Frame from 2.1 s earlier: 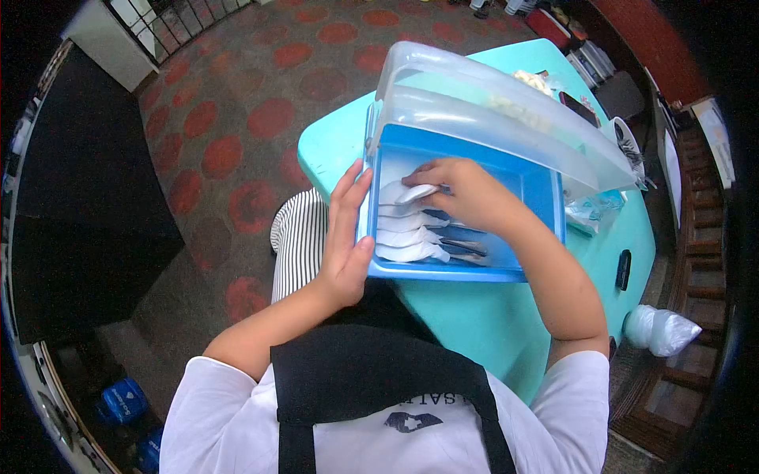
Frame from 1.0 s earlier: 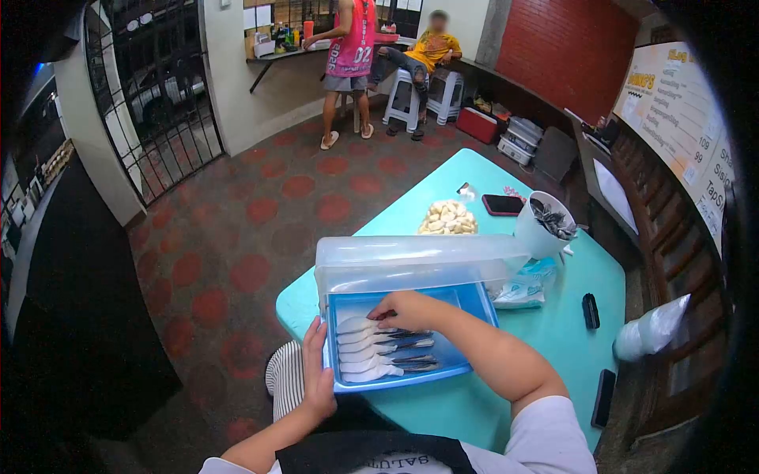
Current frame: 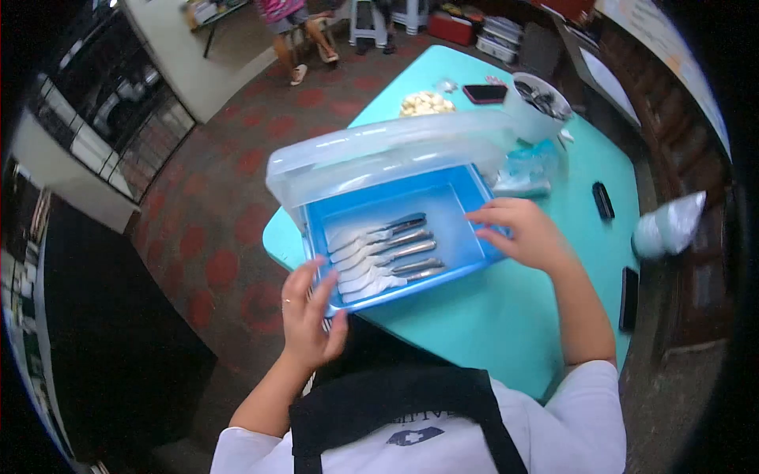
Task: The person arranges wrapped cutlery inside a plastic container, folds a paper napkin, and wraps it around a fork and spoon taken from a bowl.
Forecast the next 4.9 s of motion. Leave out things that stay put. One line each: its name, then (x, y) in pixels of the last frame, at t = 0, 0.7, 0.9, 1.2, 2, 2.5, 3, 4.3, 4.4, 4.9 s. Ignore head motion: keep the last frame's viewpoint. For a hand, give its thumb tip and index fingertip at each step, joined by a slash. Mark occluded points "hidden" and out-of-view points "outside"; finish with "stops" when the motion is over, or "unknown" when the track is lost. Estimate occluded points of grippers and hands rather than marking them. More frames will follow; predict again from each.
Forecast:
blue plastic container with clear lid: (394, 219) (400, 212) (396, 214) (393, 214) (394, 216) (395, 214) (390, 220) (392, 207) (385, 201) (379, 184)
napkin-wrapped cutlery set: (377, 229) (391, 235) (378, 233) (374, 231) (373, 230) (373, 228) (373, 228) (357, 197) stops
teal and white napkin pack: (528, 169) (528, 169) (528, 169) (528, 169) (528, 169) (528, 169) (528, 169) (582, 249) (594, 264) (588, 244)
left hand: (341, 308)/(330, 271) (381, 311)/(401, 292) (383, 314)/(401, 291) (386, 314)/(401, 290) (390, 314)/(404, 290) (391, 314)/(404, 292) (391, 313)/(403, 292) (359, 284)/(375, 273) (350, 277)/(363, 267) (397, 295)/(418, 276)
right hand: (480, 236)/(472, 220) (434, 230)/(421, 223) (421, 218)/(405, 216) (422, 216)/(407, 213) (421, 227)/(414, 223) (424, 219)/(425, 220) (432, 219)/(433, 219) (588, 257)/(594, 243) (595, 264)/(603, 247) (583, 203)/(587, 179)

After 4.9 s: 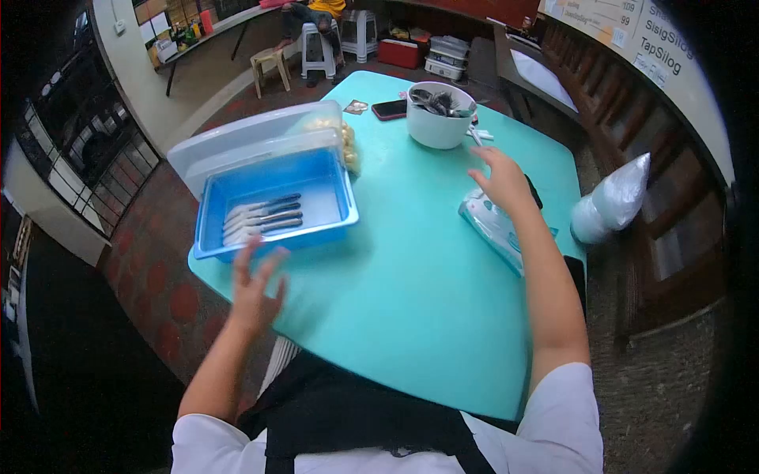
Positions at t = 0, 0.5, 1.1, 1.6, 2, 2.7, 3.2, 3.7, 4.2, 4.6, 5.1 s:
teal and white napkin pack: (496, 228) (496, 228) (496, 228) (496, 228) (496, 228) (496, 228) (512, 223) (515, 226) (528, 228) stops
white bowl of cutlery: (440, 115) (440, 115) (397, 155) (402, 168) (412, 171) (413, 182) (426, 192) stops
metal fork: hidden hidden hidden hidden hidden hidden hidden hidden hidden (460, 234) (498, 224)
metal spoon: hidden hidden hidden hidden hidden hidden (390, 165) (400, 177) (413, 167) (413, 167) (409, 159)
left hand: (275, 275)/(280, 251) (324, 324)/(335, 319) (311, 311)/(320, 303) (285, 298)/(307, 284) (385, 279)/(398, 271) (384, 279)/(394, 280) (380, 290)/(392, 290) (397, 161)/(401, 157) (357, 150)/(355, 145) (399, 144)/(396, 129) (383, 126)/(380, 118)
right hand: (473, 174)/(473, 151) (444, 124)/(448, 116) (382, 159)/(391, 156) (472, 194)/(478, 176) (461, 194)/(455, 188) (453, 232)/(459, 217) (468, 250)/(480, 211) (465, 247)/(485, 213) (450, 254)/(496, 214) (456, 248)/(460, 246) (498, 240)/(496, 236)

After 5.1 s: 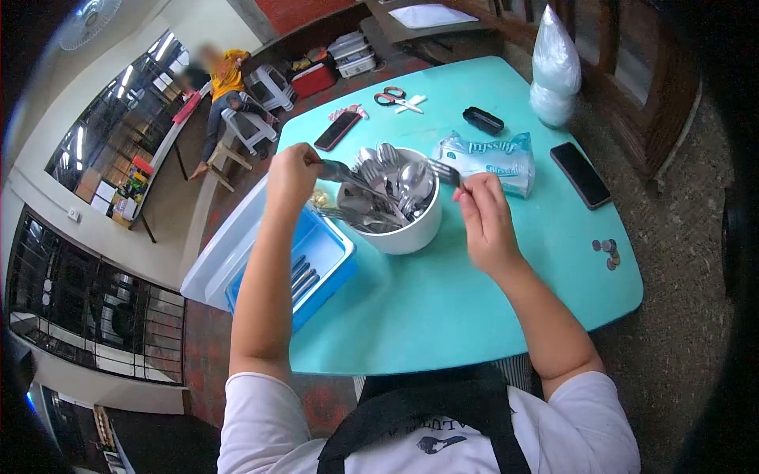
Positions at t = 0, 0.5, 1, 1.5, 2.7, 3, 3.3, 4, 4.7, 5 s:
metal fork: (455, 180) (446, 145) hidden hidden hidden hidden hidden hidden hidden hidden
metal spoon: (353, 180) (330, 176) (329, 181) hidden hidden hidden hidden hidden hidden hidden
left hand: (320, 167)/(313, 162) (315, 159)/(313, 150) (315, 167)/(317, 155) (354, 196)/(352, 182) (417, 275)/(420, 253) (446, 294)/(440, 253) stops
right hand: (463, 194)/(462, 190) (424, 161)/(423, 159) (424, 165)/(419, 151) (479, 162)/(474, 159) (493, 169)/(489, 166) (489, 170)/(490, 171) (485, 168)/(480, 165) (485, 165)/(484, 162) (468, 169)/(471, 164) (466, 170)/(469, 166)

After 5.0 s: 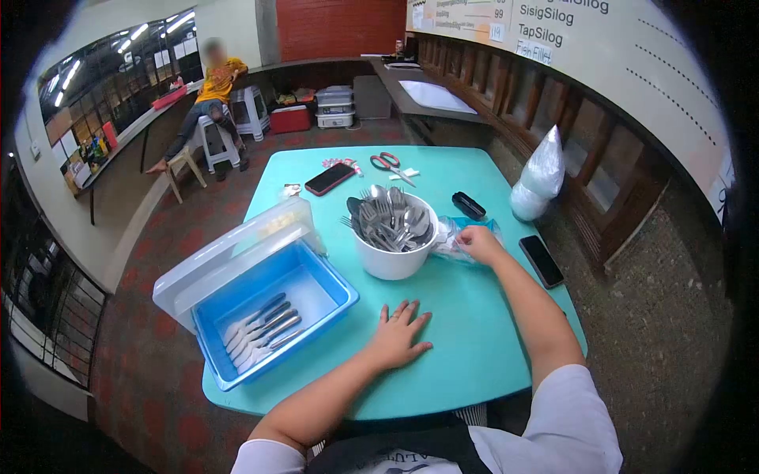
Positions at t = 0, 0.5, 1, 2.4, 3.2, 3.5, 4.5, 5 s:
white paper napkin: hidden hidden hidden (482, 207) (450, 389) (425, 352) (429, 331) (433, 340)
right hand: (455, 246)/(458, 243) (457, 248)/(458, 243) (458, 246)/(458, 241) (498, 180)/(499, 176) (433, 347)/(423, 337) (404, 309)/(401, 289) (448, 298)/(444, 295) (452, 318)/(446, 302)

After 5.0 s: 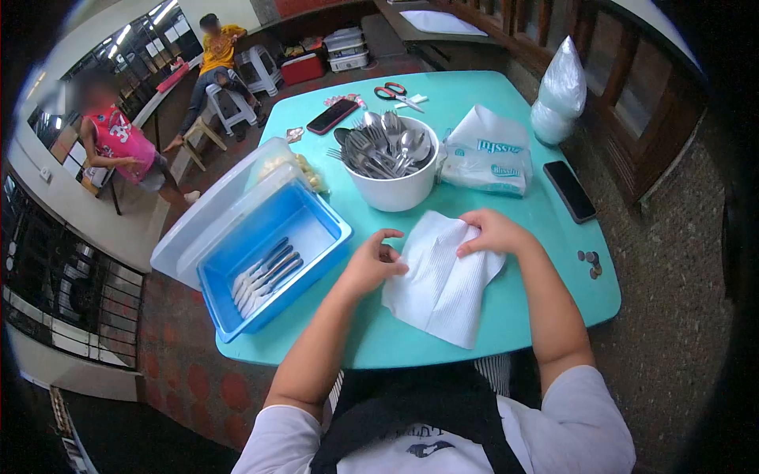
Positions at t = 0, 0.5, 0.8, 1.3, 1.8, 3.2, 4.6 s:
left hand: (407, 270)/(402, 236) (398, 273)/(394, 249) (395, 273)/(398, 258) (387, 273)/(399, 267) (385, 274)/(398, 269) (436, 291)/(415, 257) (508, 164)/(484, 39)
right hand: (462, 254)/(456, 234) (472, 242)/(470, 227) (479, 240)/(470, 233) (485, 244)/(470, 246) (486, 244)/(468, 244) (457, 261)/(454, 242) (442, 276)/(429, 254)

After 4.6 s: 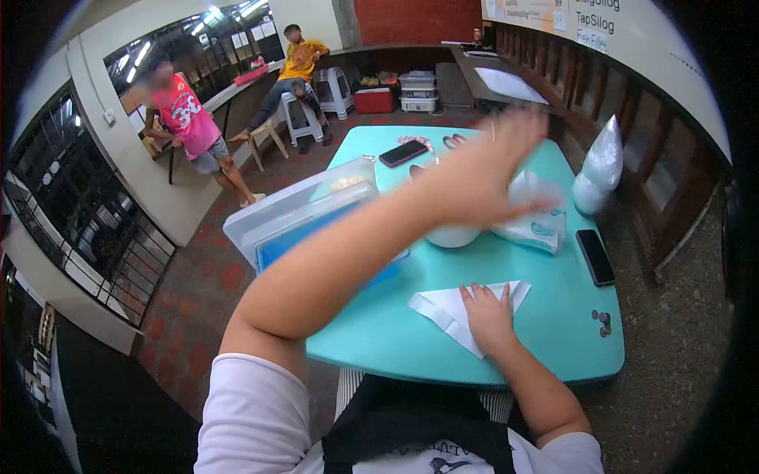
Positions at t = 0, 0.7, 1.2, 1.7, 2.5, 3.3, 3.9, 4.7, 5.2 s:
white paper napkin: (460, 313) (476, 311) (482, 312) (472, 313) (471, 313) (474, 314) (473, 315) (470, 313) (457, 318)
left hand: (542, 210)/(540, 122) (477, 315)/(467, 284) (471, 325)/(453, 287) (471, 327)/(447, 288) (426, 404)/(433, 400) (451, 380)/(453, 371) (436, 405)/(440, 401) (400, 338)/(400, 325) (376, 401)/(384, 391)
right hand: (473, 307)/(466, 287) (461, 311)/(462, 287) (516, 309)/(533, 287) (486, 307)/(495, 285) (514, 294)/(513, 285) (519, 293)/(514, 286) (518, 292)/(511, 285) (514, 296)/(512, 285) (498, 299)/(496, 284)

